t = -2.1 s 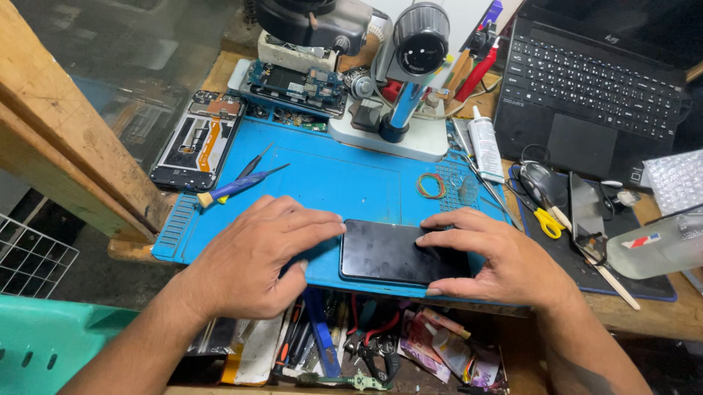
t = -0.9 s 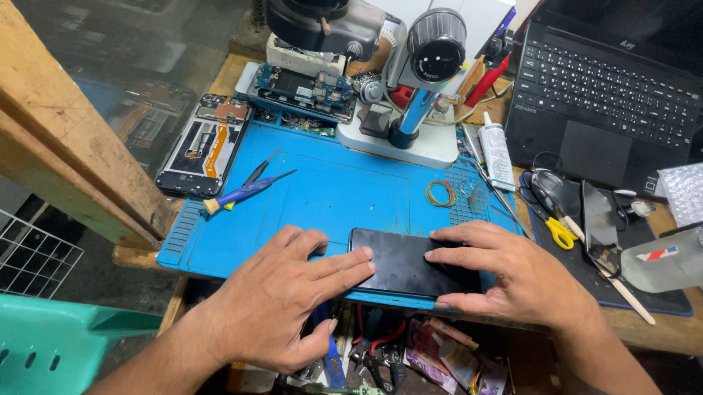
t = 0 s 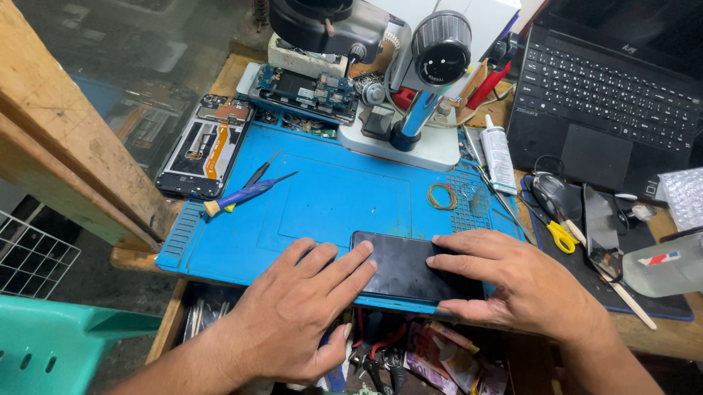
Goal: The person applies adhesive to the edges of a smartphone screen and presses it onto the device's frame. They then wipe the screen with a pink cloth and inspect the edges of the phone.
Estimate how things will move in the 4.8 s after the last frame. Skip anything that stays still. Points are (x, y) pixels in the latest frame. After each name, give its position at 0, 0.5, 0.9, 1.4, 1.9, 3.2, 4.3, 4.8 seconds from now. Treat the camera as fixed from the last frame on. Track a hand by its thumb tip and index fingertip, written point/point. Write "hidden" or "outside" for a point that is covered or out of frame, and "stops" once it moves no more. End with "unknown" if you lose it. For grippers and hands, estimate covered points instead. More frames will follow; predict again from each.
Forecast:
black smartphone with blue frame: (415, 269) (416, 268) (415, 269) (413, 271) (417, 273) (429, 283) (484, 279) (453, 306)
left hand: (340, 333)/(366, 264) (340, 328)/(364, 264) (339, 324)/(360, 262) (337, 322)/(355, 262) (350, 325)/(360, 264) (398, 304)/(379, 256) (488, 263)/(485, 228) (461, 265)/(466, 234)
right hand: (446, 313)/(436, 263) (445, 311)/(434, 262) (443, 310)/(433, 262) (443, 311)/(431, 264) (449, 302)/(432, 268) (460, 324)/(448, 282) (527, 388)/(474, 299) (530, 390)/(437, 314)

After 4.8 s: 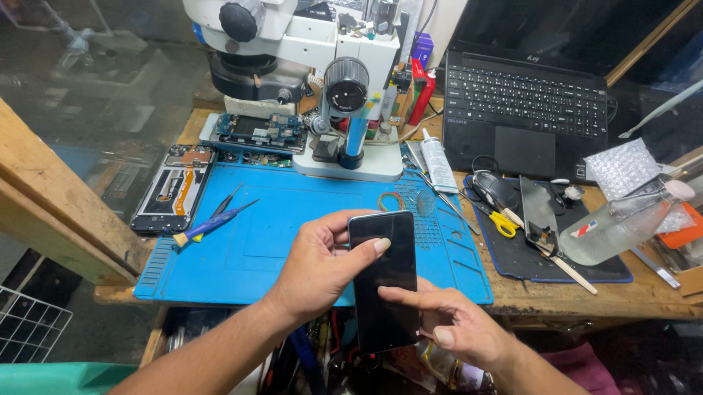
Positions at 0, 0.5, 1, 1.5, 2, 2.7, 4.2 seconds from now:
black smartphone with blue frame: (384, 281) (379, 290) (359, 255) (350, 247) (361, 263) (347, 301) (330, 307)
pink cloth: (573, 369) (573, 369) (573, 369) (573, 369) (589, 369) (475, 330) (402, 301)
left hand: (381, 244)/(387, 219) (375, 250)/(382, 231) (349, 221)/(354, 203) (342, 209)/(345, 197) (356, 226)/(361, 214) (360, 270)/(374, 255) (356, 288)/(374, 273)
right hand: (444, 335)/(383, 296) (439, 343)/(381, 305) (578, 326)/(508, 287) (664, 365)/(671, 372) (622, 389)/(596, 393) (530, 314)/(544, 305) (431, 289)/(398, 283)

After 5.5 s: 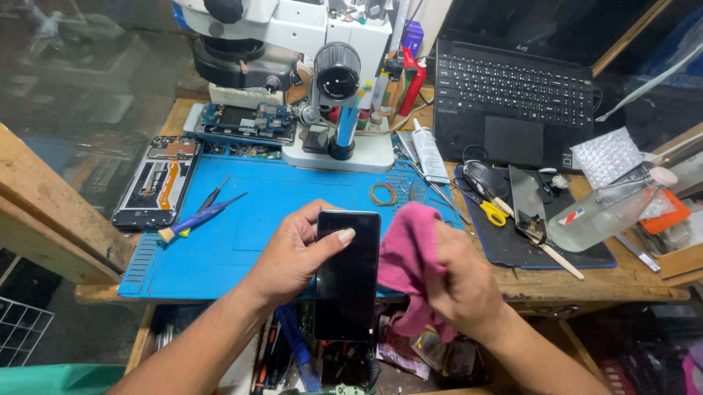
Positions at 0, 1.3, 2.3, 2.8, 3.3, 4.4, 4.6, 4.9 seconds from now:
black smartphone with blue frame: (346, 275) (342, 267) (344, 268) (345, 274) (357, 311) (391, 316) (405, 280) (370, 229)
pink cloth: (412, 263) (388, 248) (446, 354) (471, 332) (402, 308) (428, 331) (433, 316) (397, 302)
left hand: (349, 235)/(351, 224) (342, 226)/(344, 216) (343, 228)/(343, 217) (347, 234)/(348, 225) (385, 286)/(394, 276) (404, 300)/(387, 270) (330, 235)/(411, 248) (386, 266)/(390, 244)
right hand: (430, 262)/(435, 252) (399, 286)/(391, 280) (521, 355)/(507, 324) (536, 339)/(551, 292) (428, 288)/(400, 255) (425, 292)/(418, 290) (468, 250)/(444, 243) (441, 240)/(423, 228)

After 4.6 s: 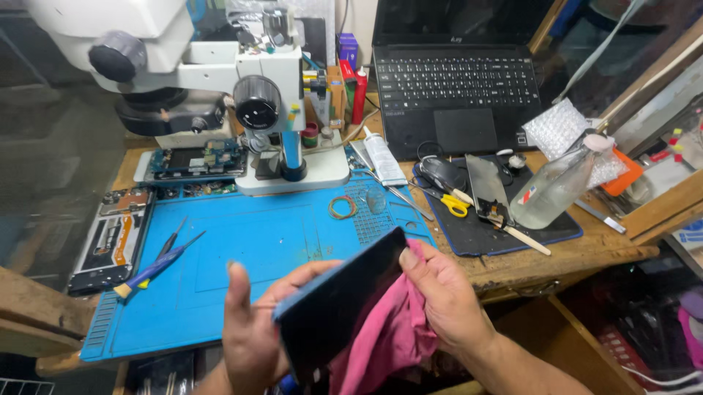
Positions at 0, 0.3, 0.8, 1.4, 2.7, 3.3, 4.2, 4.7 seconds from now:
black smartphone with blue frame: (341, 302) (307, 257) (262, 260) (309, 300) (285, 280) (410, 371) (336, 335) (311, 316)
pink cloth: (387, 329) (350, 323) (396, 344) (377, 351) (375, 353) (420, 339) (448, 305) (484, 335)
left hand: (241, 278)/(340, 269) (324, 291)/(331, 267) (269, 263)/(285, 260) (313, 299)/(321, 269) (291, 289)/(289, 261) (264, 318)/(359, 373) (324, 289)/(372, 302) (299, 272)/(343, 274)
right hand: (405, 258)/(383, 256) (378, 254)/(361, 245) (462, 276)/(446, 265) (382, 371)/(373, 352) (406, 358)/(388, 299) (447, 360)/(435, 340) (507, 255)/(472, 250) (581, 284)/(583, 287)

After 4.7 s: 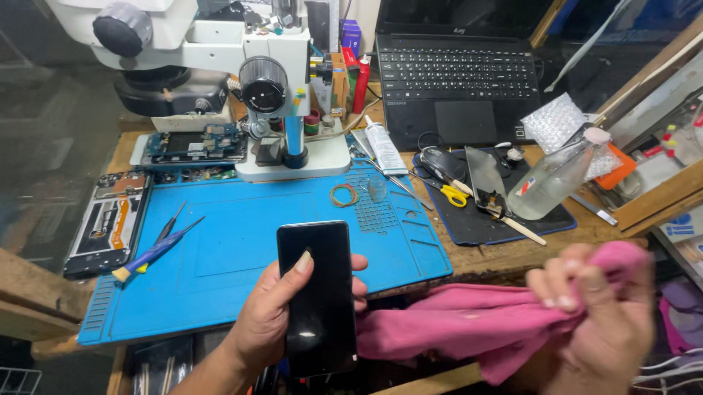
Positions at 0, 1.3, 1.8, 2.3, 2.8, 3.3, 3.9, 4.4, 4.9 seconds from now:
black smartphone with blue frame: (317, 296) (333, 315) (330, 312) (329, 300) (330, 292) (328, 299) (329, 312) (338, 323) (334, 321)
pink cloth: (489, 320) (589, 257) (537, 275) (555, 264) (573, 254) (567, 249) (597, 289) (377, 328) (380, 347)
clear bottle with pink cap: (551, 179) (551, 179) (552, 173) (582, 176) (616, 179) (566, 177) (553, 176) stops
left hand: (306, 251)/(350, 255) (328, 271)/(371, 270) (325, 273)/(364, 265) (321, 263)/(364, 263) (320, 258)/(361, 257) (321, 260)/(359, 254) (324, 271)/(367, 272) (337, 289)/(374, 286) (334, 283)/(371, 284)
right hand: (591, 273)/(592, 276) (679, 157)/(681, 154) (540, 160)/(614, 132) unknown

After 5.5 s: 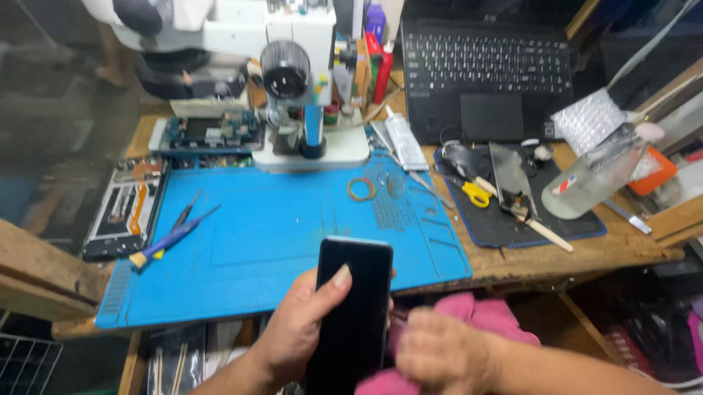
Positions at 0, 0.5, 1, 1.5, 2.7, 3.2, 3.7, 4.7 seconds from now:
black smartphone with blue frame: (350, 314) (347, 316) (348, 318) (348, 321) (375, 333) (373, 331) (374, 333) (365, 315)
pink cloth: (467, 320) (455, 212) (398, 303) (418, 248) (433, 296) (417, 309) (437, 286) (374, 328)
left hand: (348, 272)/(383, 278) (340, 267)/(377, 278) (346, 271)/(371, 278) (349, 275)/(374, 277) (387, 320)/(409, 280) (391, 324)/(407, 282) (382, 316)/(406, 287) (303, 274)/(401, 270)
right hand: (411, 354)/(410, 345) (445, 235)/(443, 228) (409, 311)/(413, 293) (418, 243)/(420, 229) (419, 312)/(420, 297) (417, 324)/(418, 308) (433, 296)/(436, 283) (384, 344)/(388, 330)

